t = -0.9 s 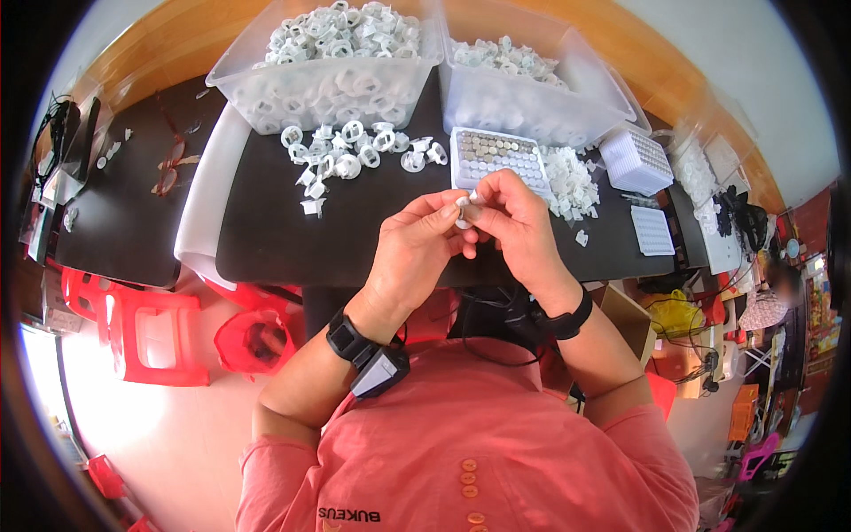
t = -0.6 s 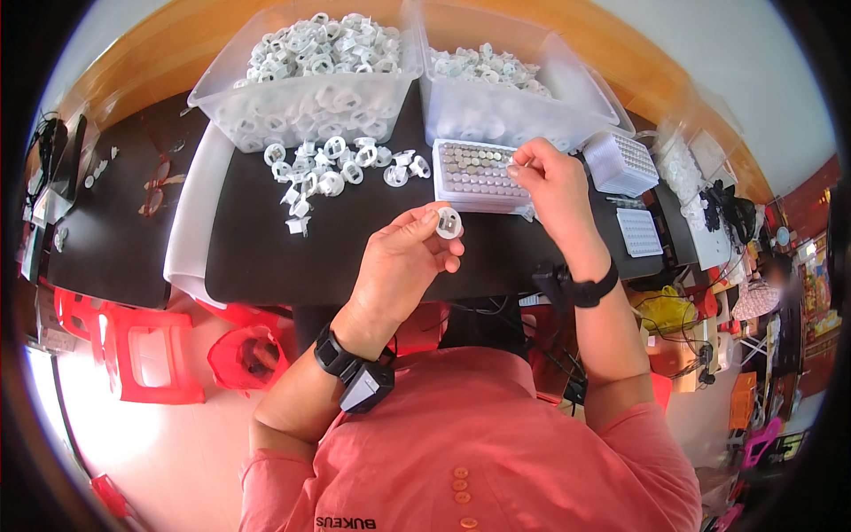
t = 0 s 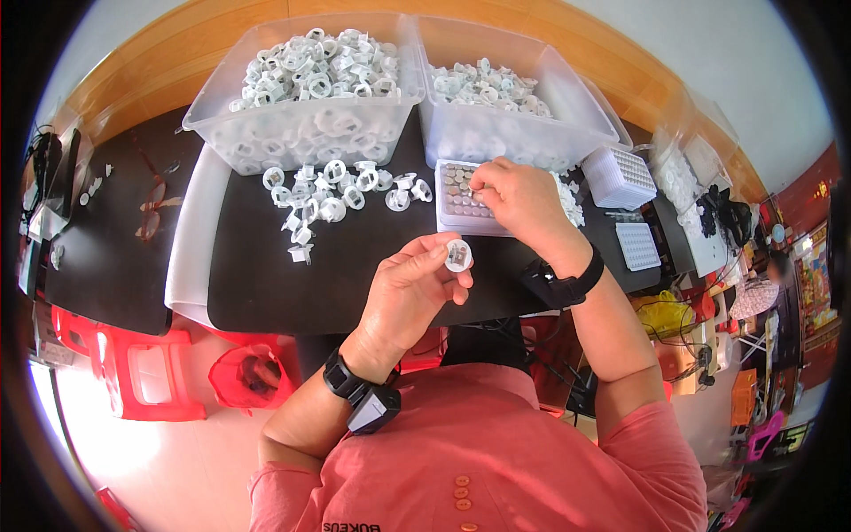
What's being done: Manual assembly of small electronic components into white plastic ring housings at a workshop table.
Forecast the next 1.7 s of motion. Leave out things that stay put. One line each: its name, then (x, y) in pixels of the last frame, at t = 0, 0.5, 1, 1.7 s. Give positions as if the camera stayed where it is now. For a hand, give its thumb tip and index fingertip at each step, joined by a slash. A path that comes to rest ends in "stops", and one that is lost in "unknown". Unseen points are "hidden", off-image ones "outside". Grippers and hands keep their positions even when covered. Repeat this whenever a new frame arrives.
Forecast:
right hand: (484, 190)/(477, 185) (476, 188)/(472, 189) (476, 189)/(471, 188) (483, 223)/(490, 210)

